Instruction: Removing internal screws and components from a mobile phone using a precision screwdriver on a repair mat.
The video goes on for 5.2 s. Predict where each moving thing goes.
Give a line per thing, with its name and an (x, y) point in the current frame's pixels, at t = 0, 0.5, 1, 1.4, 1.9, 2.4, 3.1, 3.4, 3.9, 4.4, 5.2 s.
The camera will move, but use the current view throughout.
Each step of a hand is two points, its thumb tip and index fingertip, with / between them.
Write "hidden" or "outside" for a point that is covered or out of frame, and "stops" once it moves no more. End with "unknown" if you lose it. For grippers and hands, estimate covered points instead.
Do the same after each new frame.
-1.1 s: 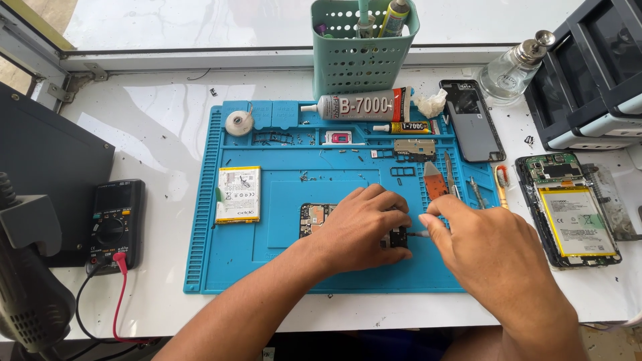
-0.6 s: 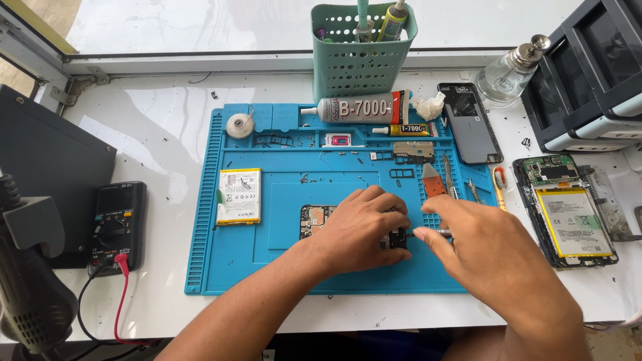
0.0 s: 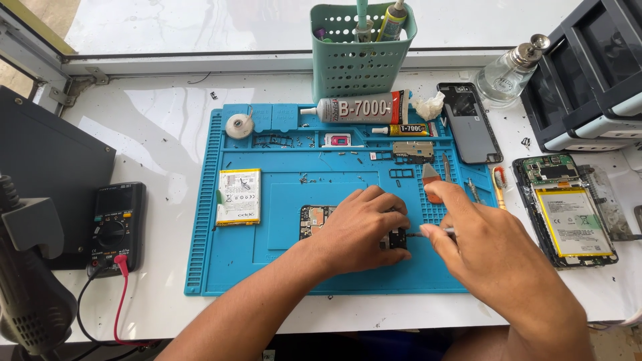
left hand: (407, 260)/(407, 226) (408, 259)/(406, 226) (409, 258)/(407, 226) (409, 258)/(407, 226) (402, 235)/(406, 233) (402, 239)/(411, 233) (400, 238)/(408, 233) (401, 236)/(409, 231) (396, 230)/(411, 223) (400, 240)/(409, 229) (397, 236)/(408, 230)
right hand: (428, 234)/(428, 191) (422, 243)/(419, 198) (430, 243)/(416, 217) (428, 232)/(431, 218) (429, 231)/(432, 217) (426, 231)/(441, 208) (429, 230)/(442, 212) (429, 242)/(426, 215) (426, 238)/(432, 212) stops

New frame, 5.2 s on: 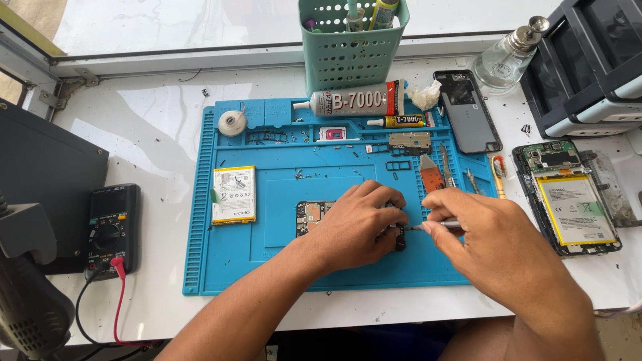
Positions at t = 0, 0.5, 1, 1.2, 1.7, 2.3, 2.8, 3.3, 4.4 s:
silver precision screwdriver: (448, 224) (450, 223) (448, 224) (453, 222) (445, 225) (447, 224) (445, 214) (445, 215) (432, 210)
left hand: (394, 230)/(405, 224) (396, 231)/(405, 224) (396, 231)/(405, 224) (396, 231)/(405, 222) (396, 231)/(406, 225) (400, 229)/(402, 225) (359, 173)/(357, 170) (356, 173)/(356, 167) (399, 215)/(417, 203)
right hand: (430, 227)/(428, 209) (431, 226)/(429, 210) (431, 225)/(432, 206) (428, 222)/(439, 206) (427, 233)/(428, 216) (429, 231)/(432, 216) (428, 220)/(430, 210) (429, 220)/(429, 210) (416, 212)/(411, 189)

